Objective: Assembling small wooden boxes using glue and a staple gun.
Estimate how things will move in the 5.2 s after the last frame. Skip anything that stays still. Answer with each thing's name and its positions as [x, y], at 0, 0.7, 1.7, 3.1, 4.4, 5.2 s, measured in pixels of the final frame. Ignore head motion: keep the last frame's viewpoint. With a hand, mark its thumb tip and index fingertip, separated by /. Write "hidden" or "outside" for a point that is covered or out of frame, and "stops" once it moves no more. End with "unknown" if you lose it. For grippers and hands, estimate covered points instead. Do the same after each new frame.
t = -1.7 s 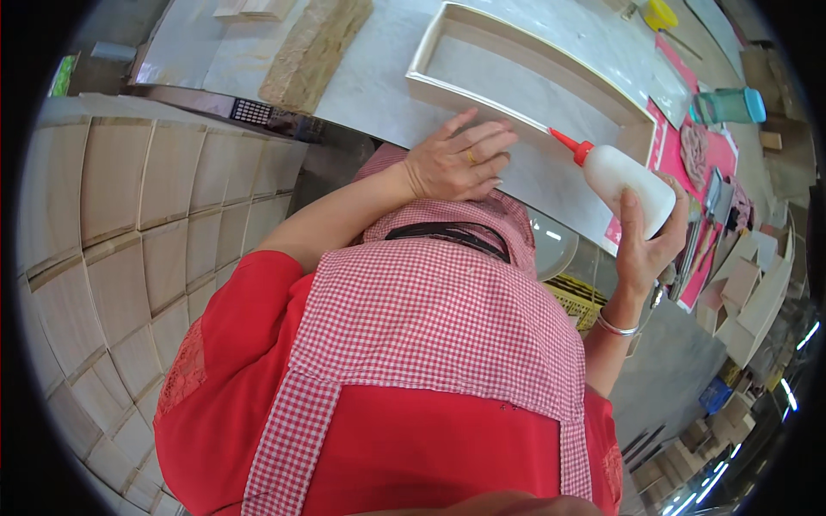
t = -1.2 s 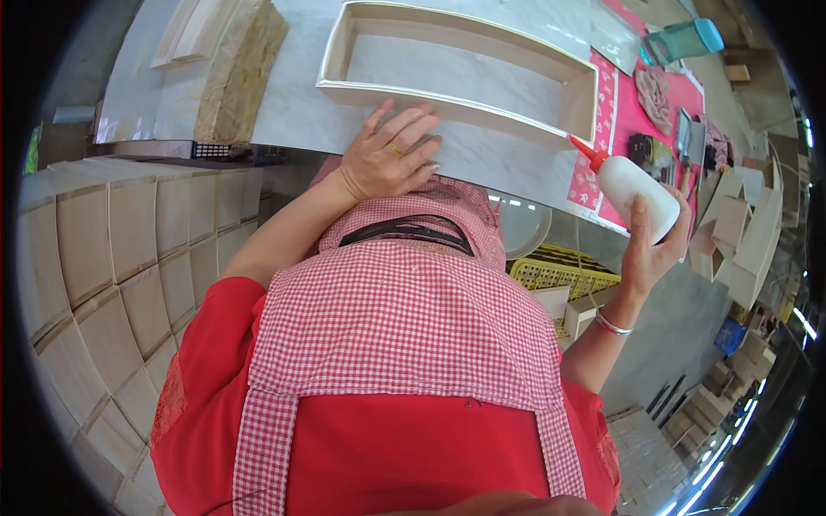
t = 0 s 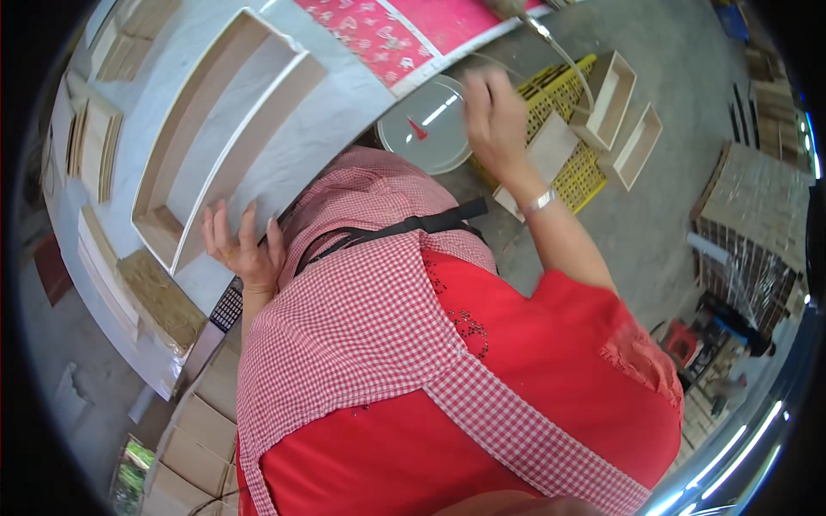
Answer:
thin plywood panel: [542, 157] [537, 161] [220, 77] [181, 173] [190, 157] [194, 159]
pneumatic staple gun: [506, 6] [506, 6] [506, 6] [506, 6] outside outside
left hand: [269, 219]/[252, 205] [256, 251]/[240, 237] [201, 290]/[176, 299] [183, 270]/[178, 269] [282, 89]/[230, 37] unknown
right hand: [471, 77]/[472, 83] [503, 183]/[539, 197] [376, 74]/outside [326, 25]/[314, 11] outside [406, 31]/[421, 7]

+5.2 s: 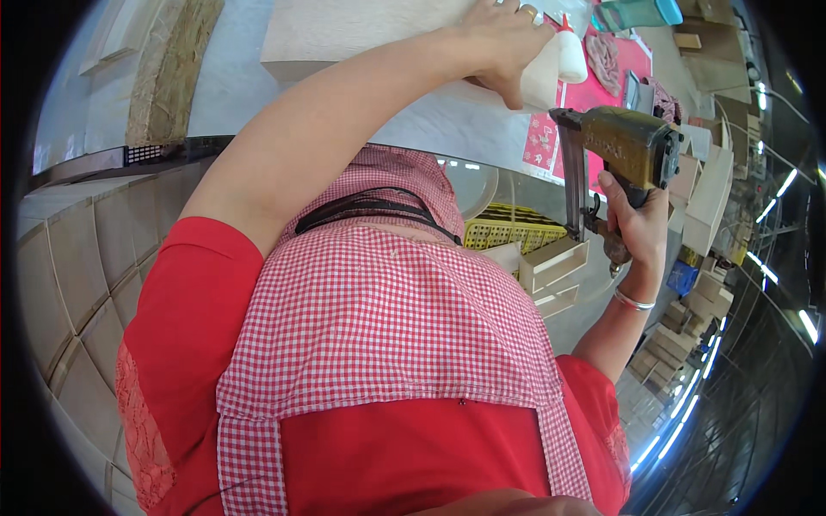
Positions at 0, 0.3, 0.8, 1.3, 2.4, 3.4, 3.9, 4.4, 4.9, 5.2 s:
rectangular wooden box frame: [387, 45] [387, 45] [422, 67] [434, 68] [412, 41] [372, 25] [428, 37] [437, 51] [443, 54] [442, 58]
thin plywood panel: [399, 25] [396, 26] [411, 36] [415, 35] [364, 22] [340, 17] [444, 27] [451, 47] [457, 50] [455, 53]
pneumatic staple gun: [619, 157] [619, 156] [621, 149] [583, 121] [461, 77] [538, 86] [603, 169] [563, 165] [588, 163] [591, 162]
right hand: [600, 177]/[607, 171] [597, 173]/[603, 173] [598, 169]/[603, 173] [552, 150]/[563, 145] [427, 128]/[447, 105] [499, 135]/[517, 106] [582, 203]/[597, 186] [539, 198]/[551, 185] [565, 196]/[576, 180] [567, 199]/[577, 182]

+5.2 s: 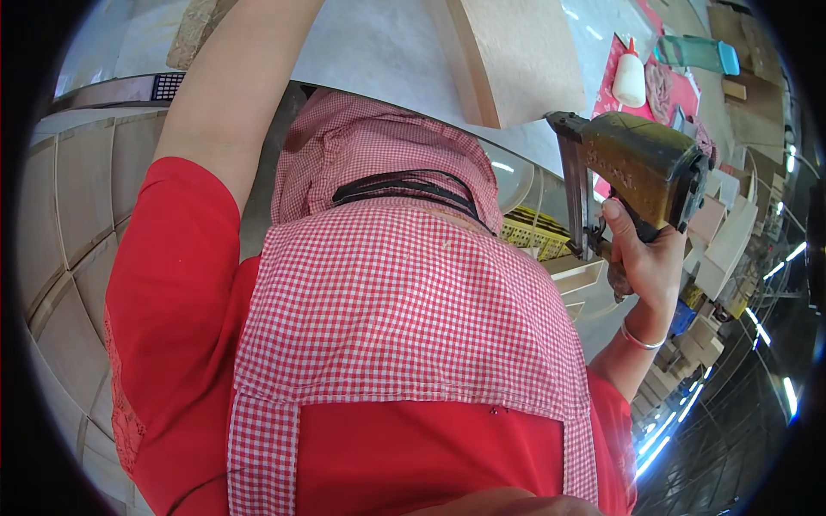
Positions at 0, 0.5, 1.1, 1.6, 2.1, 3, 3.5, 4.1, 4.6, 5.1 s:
rectangular wooden box frame: [503, 54] [504, 61] [475, 51] [483, 52] [492, 58] [533, 66] [543, 56] [557, 57] [543, 54] [530, 56]
thin plywood panel: [521, 52] [522, 58] [481, 29] [497, 33] [502, 38] [550, 53] [544, 41] [552, 35] [526, 16] [509, 10]
pneumatic staple gun: [632, 175] [634, 174] [659, 169] [655, 173] [658, 174] [646, 165] [641, 155] [634, 148] [632, 84] [611, 72]
left hand: outside outside [365, 34]/[334, 4] [450, 56]/outside [470, 67]/outside [519, 85]/[516, 9] [473, 122]/outside [490, 100]/outside [476, 110]/outside [471, 115]/outside
right hand: [607, 202]/[617, 191] [605, 205]/[612, 196] [635, 185]/[639, 189] [636, 185]/[637, 192] [633, 188]/[639, 188] [621, 183]/[625, 182] [613, 187]/[620, 167] [596, 190]/[607, 166] [597, 124]/[609, 104] [575, 110]/[591, 99]

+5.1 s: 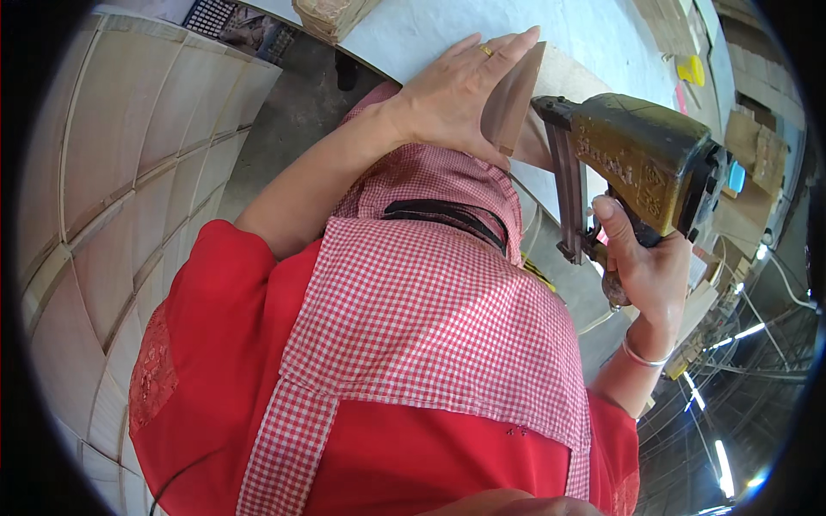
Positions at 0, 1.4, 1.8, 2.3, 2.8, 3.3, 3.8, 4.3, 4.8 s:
rectangular wooden box frame: [555, 110] [608, 246] [572, 405] [532, 352] [537, 338] stops
thin plywood panel: [572, 85] [666, 245] [563, 393] [528, 349] [533, 337] [528, 344] stops
pneumatic staple gun: [632, 168] [623, 232] stops
thin plywood panel: hidden [497, 307] [497, 307] [497, 307] [497, 307] [497, 307] [498, 315] [499, 322] [614, 294]
left hand: [499, 157]/[533, 35] [566, 145]/[540, 144] [602, 246]/[593, 215] [577, 112]/[561, 90] [549, 109]/[539, 92] [540, 118]/[531, 111] [544, 131]/[533, 123] [544, 119]/[536, 114] [567, 192]/[568, 173]
right hand: [602, 199]/[612, 188] [579, 257]/[590, 249] [524, 364]/[522, 366] [504, 328]/[498, 326] [499, 316]/[491, 316] [479, 249]/[468, 256] [492, 231]/[484, 235] [469, 338]/[458, 338] [570, 305]/[563, 302]

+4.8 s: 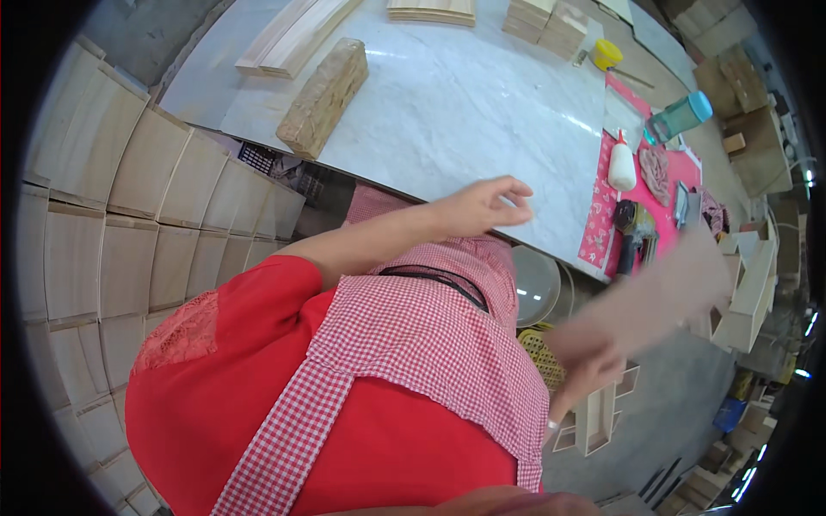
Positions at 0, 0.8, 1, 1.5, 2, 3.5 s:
thin plywood panel: [641, 304] [491, 96] [493, 89] [505, 107] [491, 26] [491, 26]
stack of long wooden slats: [274, 32] [274, 32] [274, 32] [274, 32] [290, 45] [445, 95]
stack of long wooden slats: [307, 35] [307, 35] [307, 35] [307, 35] [307, 35] [513, 124]
left hand: [523, 215]/[525, 202] [464, 157]/[453, 128] [467, 163]/[452, 136] [464, 97]/[449, 97] [286, 35]/[264, 52] [449, 70]/[437, 96]
right hand: [608, 345]/[604, 348] [501, 172]/[527, 157] [501, 184]/[526, 165] [537, 180]/[548, 152] [361, 37]/[382, 36] [518, 119]/[521, 122]

